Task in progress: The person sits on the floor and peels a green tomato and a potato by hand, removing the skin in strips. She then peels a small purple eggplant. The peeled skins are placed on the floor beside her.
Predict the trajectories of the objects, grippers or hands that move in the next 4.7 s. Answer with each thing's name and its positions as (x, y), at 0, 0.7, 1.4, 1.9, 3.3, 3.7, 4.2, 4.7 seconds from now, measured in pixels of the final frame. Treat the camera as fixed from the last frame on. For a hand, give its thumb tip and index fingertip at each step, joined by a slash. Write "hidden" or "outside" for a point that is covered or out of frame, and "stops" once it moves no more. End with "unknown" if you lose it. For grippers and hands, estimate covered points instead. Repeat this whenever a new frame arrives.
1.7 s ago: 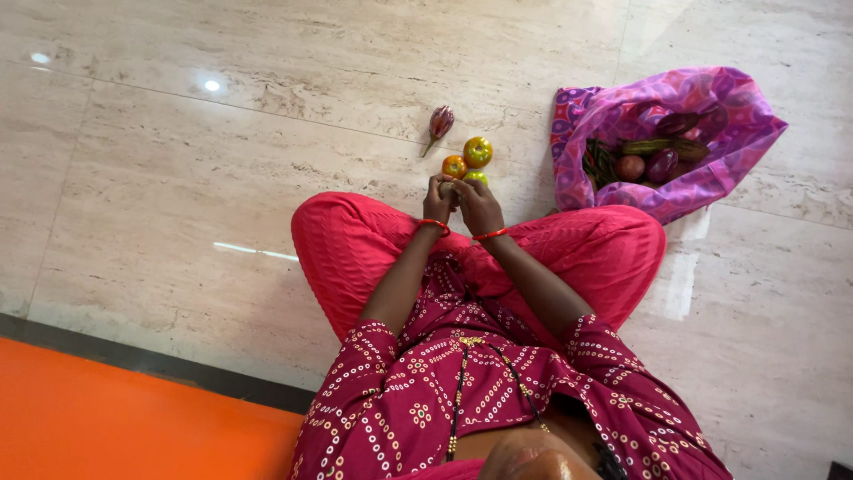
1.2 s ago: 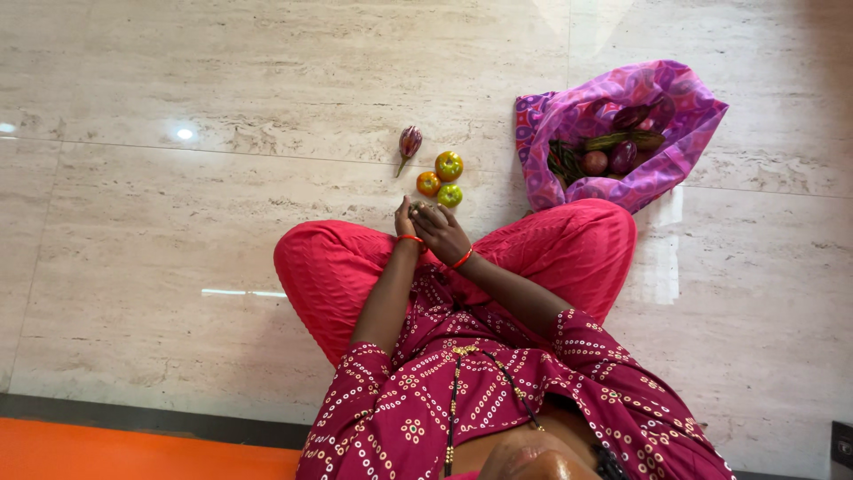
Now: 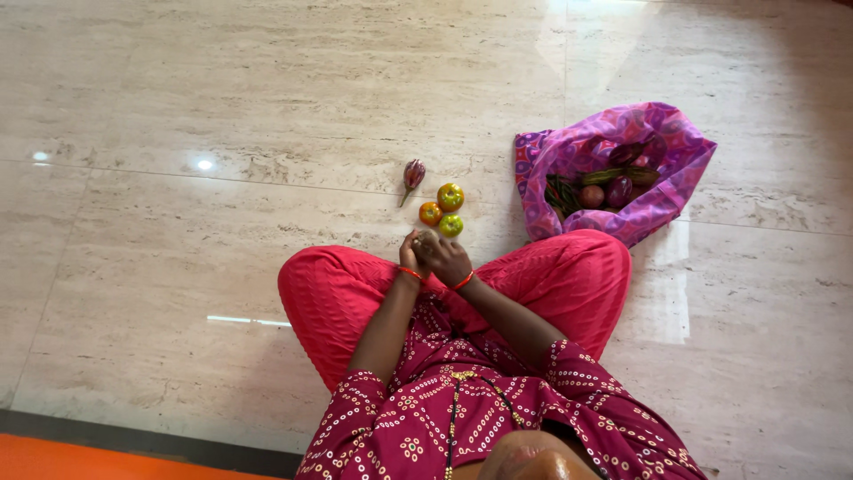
small dark green scraper: hidden hidden hidden hidden hidden (446, 255) (446, 244) (446, 233)
left hand: (414, 224)/(428, 226) (418, 228)/(422, 232) (420, 234)/(418, 224) (409, 230)/(431, 251) (423, 238)/(432, 233) (437, 239)/(423, 228) (417, 229)/(437, 228) (436, 234)/(431, 238)
right hand: (428, 255)/(416, 243) (438, 258)/(427, 236) (434, 229)/(413, 216) (434, 254)/(421, 240) (425, 280)/(438, 247) (434, 254)/(437, 263) (433, 254)/(428, 229) (448, 237)/(440, 232)

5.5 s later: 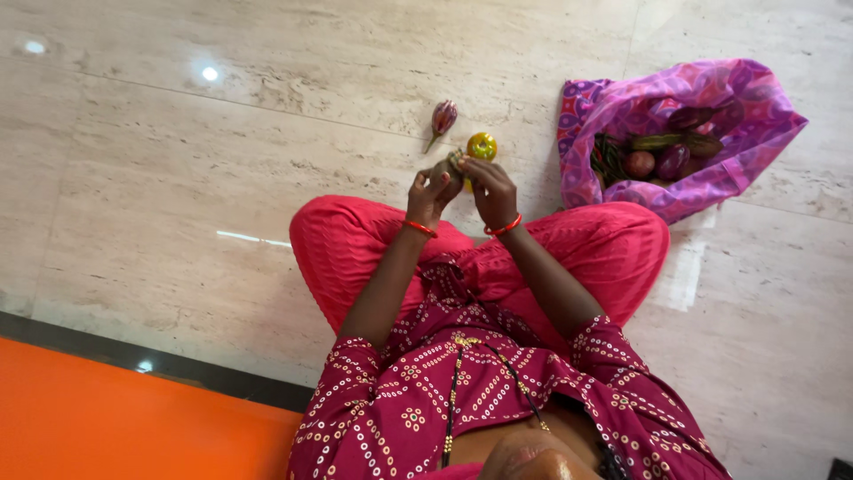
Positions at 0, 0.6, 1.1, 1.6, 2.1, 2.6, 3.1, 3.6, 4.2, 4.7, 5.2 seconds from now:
round brown potato: (446, 177) (464, 169) (470, 165) (470, 165) (470, 168) (474, 166) (481, 170) (468, 172) (497, 196) (450, 185) (449, 187)
small dark green scraper: (456, 160) (488, 181) (490, 173) (489, 178) (487, 184) (494, 179) (504, 183) hidden hidden hidden (463, 178)
left hand: (444, 174)/(438, 170) (458, 179)/(463, 151) (468, 172)/(470, 144) (462, 178)/(472, 148) (464, 172)/(470, 150) (470, 180)/(473, 149) (490, 185)/(483, 146) (472, 189)/(462, 147) (499, 224)/(493, 169) (451, 187)/(443, 175) (459, 184)/(444, 177)
right hand: (474, 174)/(463, 161) (476, 186)/(485, 159) (478, 182)/(495, 149) (478, 183)/(491, 156) (479, 184)/(490, 158) (478, 185)/(498, 155) (493, 182)/(503, 160) (500, 177)/(495, 166) (473, 201)/(483, 180) (452, 205)/(442, 195) (469, 180)/(467, 172)

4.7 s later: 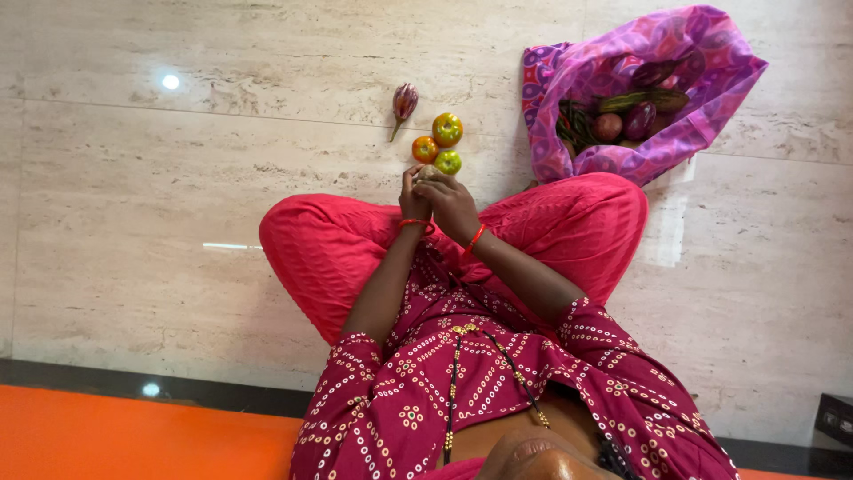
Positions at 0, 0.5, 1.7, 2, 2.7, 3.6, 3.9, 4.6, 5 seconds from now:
round brown potato: (428, 177) (428, 179) (420, 183) (430, 187) (428, 187) (424, 184) (434, 184) (437, 148) (448, 161)
small dark green scraper: hidden (441, 168) hidden hidden hidden hidden hidden (465, 155) (495, 149)
left hand: (429, 179)/(421, 168) (437, 176)/(421, 170) (413, 161)/(407, 168) (428, 172)/(420, 167) (426, 173)/(418, 169) (417, 163)/(415, 170) (435, 172)/(426, 169) (453, 160)/(424, 132) (455, 169)/(439, 152)
right hand: (431, 197)/(420, 188) (446, 170)/(443, 162) (428, 182)/(417, 170) (438, 178)/(430, 165) (440, 184)/(425, 166) (438, 184)/(421, 166) (443, 174)/(430, 160) (473, 166)/(470, 143) (497, 159)/(492, 143)

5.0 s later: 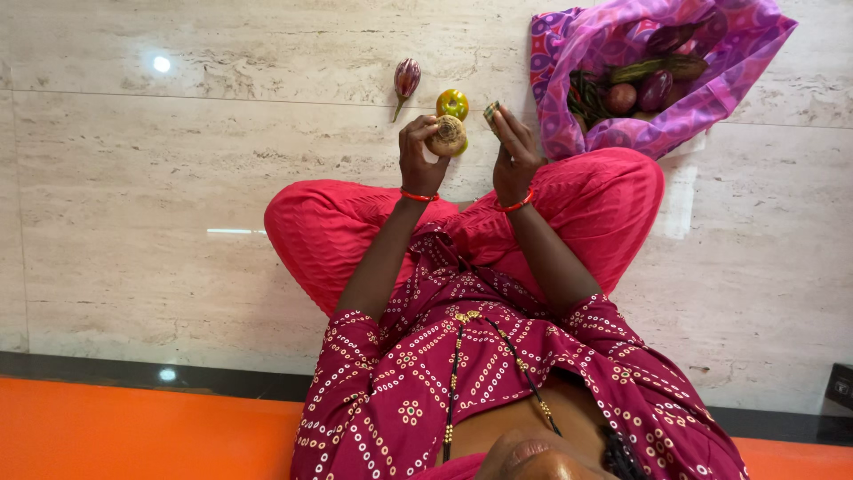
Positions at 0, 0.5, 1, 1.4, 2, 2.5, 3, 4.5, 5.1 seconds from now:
round brown potato: (445, 135) (440, 153) (438, 150) (434, 145) (432, 142) (427, 149) (430, 149) (429, 149) (436, 151)
small dark green scraper: (494, 120) (452, 142) (460, 139) (471, 138) (442, 136) (460, 147) (443, 144) (451, 150) (441, 147)
left hand: (453, 143)/(435, 126) (448, 158)/(434, 147) (448, 159)/(425, 143) (423, 146)/(430, 140) (414, 145)/(427, 143) (405, 145)/(428, 140) (408, 146)/(422, 137) (426, 152)/(421, 130) (431, 152)/(433, 140)
right hand: (497, 131)/(492, 114) (459, 159)/(448, 147) (467, 152)/(456, 140) (471, 148)/(472, 122) (453, 151)/(437, 137) (469, 149)/(458, 134) (452, 155)/(441, 141) (459, 159)/(450, 140) (450, 157)/(443, 142)

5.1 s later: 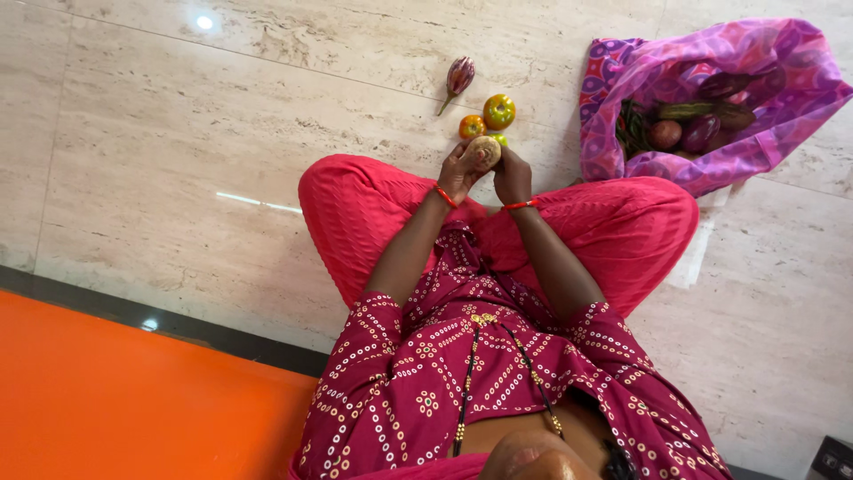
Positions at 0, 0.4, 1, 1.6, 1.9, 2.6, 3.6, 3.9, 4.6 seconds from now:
round brown potato: (482, 152) (478, 150) (486, 154) (494, 161) (477, 159) (486, 160) (467, 160) (472, 161) (485, 162)
left hand: (479, 152)/(481, 141) (479, 140)/(476, 139) (481, 143)/(485, 142) (492, 156)/(497, 144) (474, 133)/(477, 139) (482, 138)/(485, 142) (453, 122)/(479, 131) (462, 129)/(483, 134) (477, 130)/(494, 143)
right hand: (495, 160)/(493, 144) (494, 161)/(490, 139) (502, 157)/(498, 139) (508, 139)/(493, 133) (481, 157)/(479, 138) (501, 137)/(494, 139) (474, 176)/(461, 153) (481, 168)/(467, 152) (485, 148)/(482, 141)

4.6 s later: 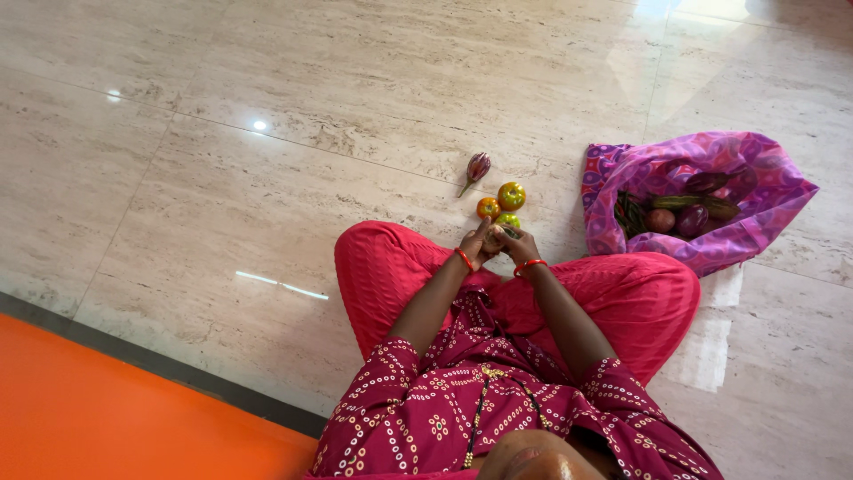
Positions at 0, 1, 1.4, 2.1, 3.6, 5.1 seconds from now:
round brown potato: (494, 239) (471, 238) (488, 238) (484, 235) (489, 226) (494, 237)
left hand: (488, 211)/(502, 224) (467, 213)/(478, 216) (491, 220)/(490, 220) (489, 214)/(475, 213) (496, 224)/(489, 212) (495, 223)/(500, 221)
right hand: (495, 226)/(492, 222) (484, 253)/(470, 231) (501, 234)/(494, 220) (497, 233)/(490, 219) (507, 232)/(506, 210) (509, 218)/(501, 219)

